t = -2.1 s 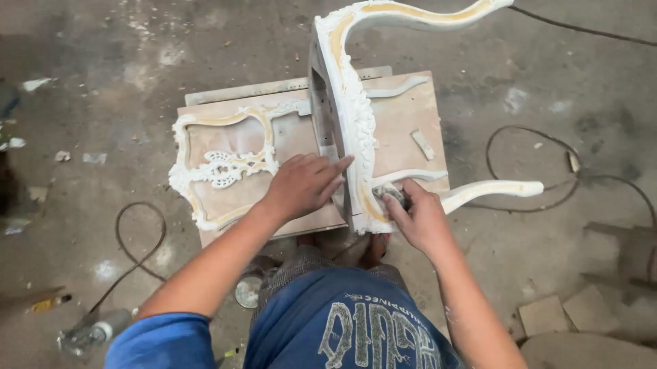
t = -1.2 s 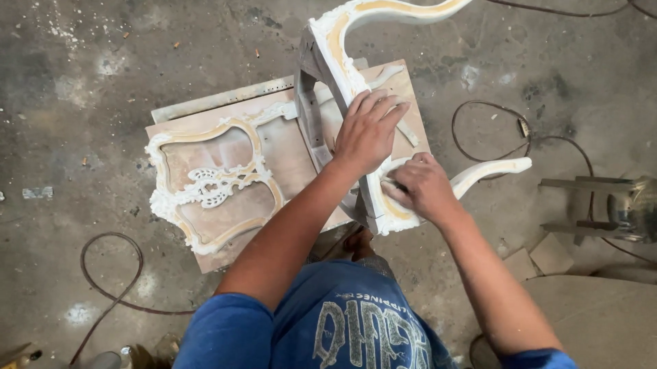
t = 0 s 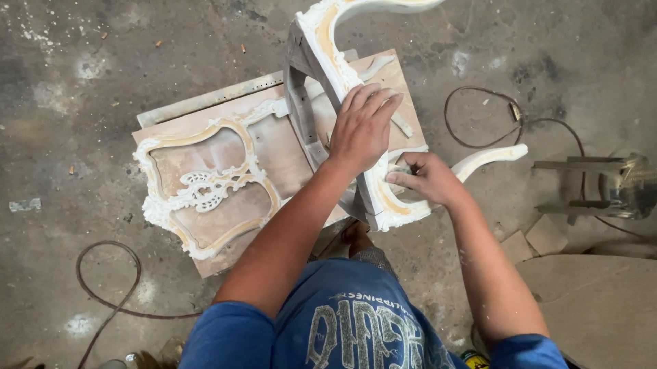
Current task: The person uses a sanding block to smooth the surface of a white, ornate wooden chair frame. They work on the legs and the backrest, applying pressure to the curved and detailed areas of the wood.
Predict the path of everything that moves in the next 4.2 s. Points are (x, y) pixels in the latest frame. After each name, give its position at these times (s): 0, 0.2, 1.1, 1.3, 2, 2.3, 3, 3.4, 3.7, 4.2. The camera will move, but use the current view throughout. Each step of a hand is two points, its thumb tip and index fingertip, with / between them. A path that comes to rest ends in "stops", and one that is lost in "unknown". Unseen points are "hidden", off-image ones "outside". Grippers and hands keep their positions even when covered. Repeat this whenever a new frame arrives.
folded sandpaper sanding block: (400, 170) (407, 171) (392, 199) (391, 200) (386, 195) (388, 194) (394, 195) (394, 202) (394, 202) (395, 196)
right hand: (385, 177)/(392, 173) (405, 176)/(410, 171) (383, 199)/(384, 187) (384, 196)/(386, 186) (381, 198)/(382, 190) (381, 201)/(382, 193) (381, 198)/(382, 191) (384, 203)/(385, 195) (386, 208)/(386, 200) (386, 202)/(386, 193)

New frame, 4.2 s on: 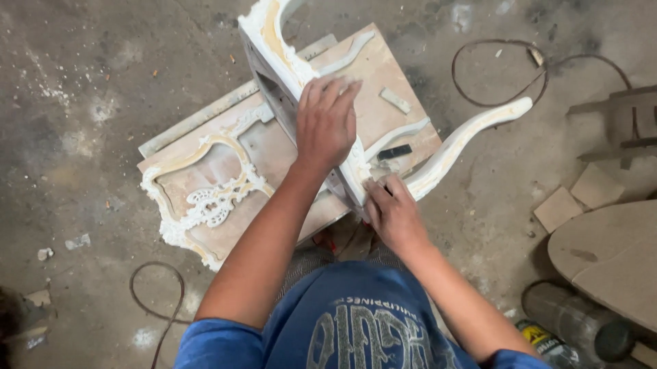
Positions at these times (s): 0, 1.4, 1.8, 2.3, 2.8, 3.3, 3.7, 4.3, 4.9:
folded sandpaper sanding block: (376, 184) (405, 205) (369, 184) (385, 193) (364, 186) (367, 188) (361, 179) (388, 192) (386, 191)
left hand: (351, 103)/(359, 84) (345, 198)/(356, 177) (341, 93)/(357, 80) (348, 79)/(356, 68) (349, 82)/(352, 71) (353, 86)/(351, 78) stops
right hand: (368, 192)/(367, 183) (398, 206)/(392, 192) (370, 190)/(366, 176) (383, 197)/(375, 181) (359, 187)/(358, 178) (361, 186)/(361, 172) (357, 177)/(355, 165) (376, 205)/(372, 188) (372, 198)/(370, 184)

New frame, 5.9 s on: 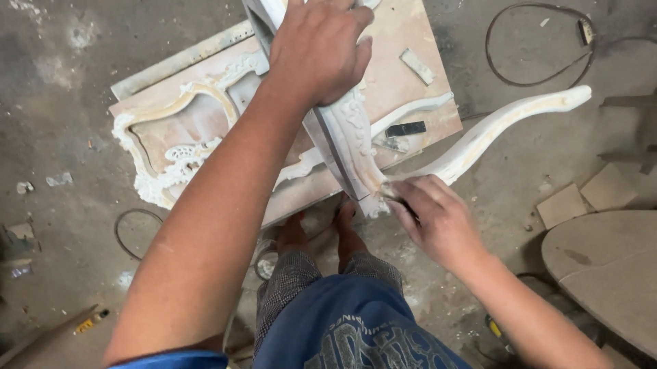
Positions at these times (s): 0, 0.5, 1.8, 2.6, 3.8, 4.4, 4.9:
folded sandpaper sanding block: (400, 203) (396, 193) (387, 193) (374, 184) (388, 189) (388, 190) (395, 188)
left hand: (368, 42)/(354, 41) (357, 39)/(348, 41) (352, 35)/(352, 39) (353, 36)/(350, 34) (345, 37)/(353, 38) (349, 36)/(353, 36) (351, 36)/(351, 35)
right hand: (386, 206)/(391, 185) (380, 200)/(380, 188) (382, 206)/(383, 191) (372, 187)/(374, 184) (384, 199)/(382, 192) (384, 197)/(385, 191) (393, 201)/(392, 194)

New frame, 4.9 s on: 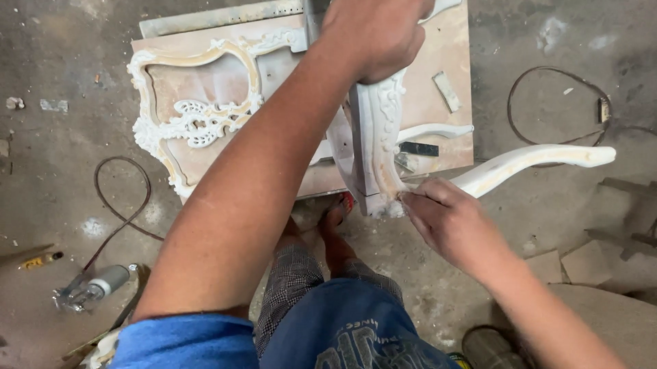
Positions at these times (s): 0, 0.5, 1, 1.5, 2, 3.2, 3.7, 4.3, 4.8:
folded sandpaper sanding block: (409, 195) (397, 185) (391, 184) (387, 182) (527, 246) (419, 296) (430, 290) (385, 258) (416, 203)
left hand: (410, 29)/(409, 28) (400, 31)/(401, 40) (410, 30)/(413, 28) (407, 34)/(405, 31) (459, 81)/(422, 105) (408, 324)/(427, 295) (383, 307)/(393, 266) (364, 248)/(367, 236) (346, 160)/(373, 152)
right hand: (404, 207)/(404, 200) (393, 195)/(392, 186) (388, 193)/(387, 186) (387, 185)/(384, 179) (505, 250)/(501, 228) (408, 304)/(442, 289) (414, 283)/(422, 294) (366, 257)/(364, 245) (398, 205)/(395, 194)

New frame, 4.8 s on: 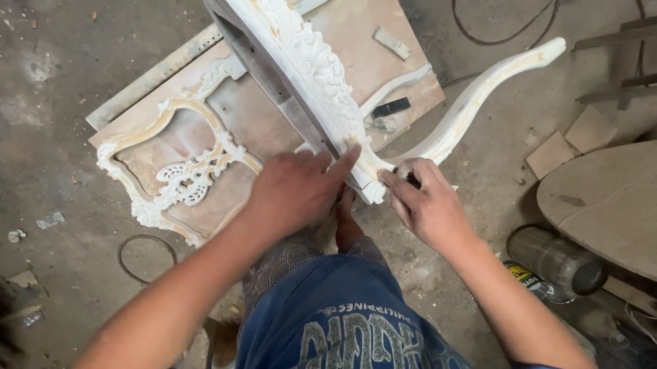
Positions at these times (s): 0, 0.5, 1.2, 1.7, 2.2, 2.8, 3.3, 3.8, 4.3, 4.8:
folded sandpaper sanding block: (407, 178) (395, 171) (416, 176) (409, 175) (408, 170) (416, 175) (411, 167) stops
left hand: (329, 176)/(349, 158) (343, 159)/(358, 124) (336, 163)/(353, 124) (333, 165)/(352, 124) (356, 142)/(355, 120) (341, 174)/(355, 120) (336, 179)/(358, 116) (343, 169)/(355, 116) (352, 147)/(350, 121) (356, 123)/(347, 123)
right hand: (392, 186)/(385, 178) (375, 180)/(370, 170) (402, 183)/(396, 180) (394, 185)/(388, 179) (387, 184)/(381, 170) (411, 189)/(394, 177) (408, 188)/(398, 176) (411, 186)/(400, 177) (413, 186)/(400, 180) (410, 188)/(400, 184)

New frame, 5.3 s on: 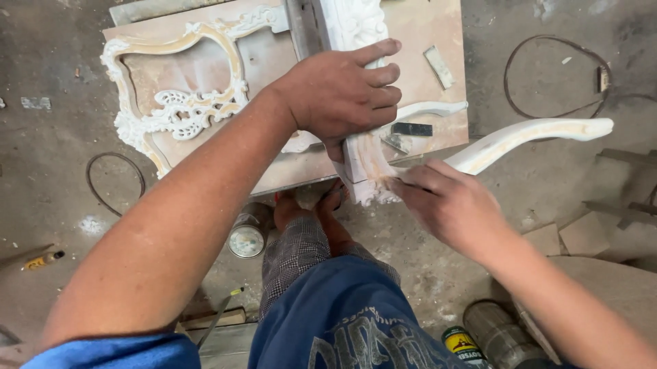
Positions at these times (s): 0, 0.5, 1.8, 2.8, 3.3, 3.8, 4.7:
folded sandpaper sanding block: (407, 183) (422, 179) (410, 181) (403, 182) (409, 184) (490, 193) (408, 238)
left hand: (333, 165)/(372, 106) (350, 151)/(372, 106) (376, 114)/(372, 109) (333, 162)/(375, 104) (369, 139)/(371, 107) (361, 129)/(402, 126) (402, 227)/(409, 191)
right hand: (397, 192)/(391, 184) (410, 199)/(404, 187) (400, 199)/(401, 189) (394, 187)/(387, 180) (401, 200)/(391, 181) (469, 223)/(465, 201) (422, 218)/(439, 216)

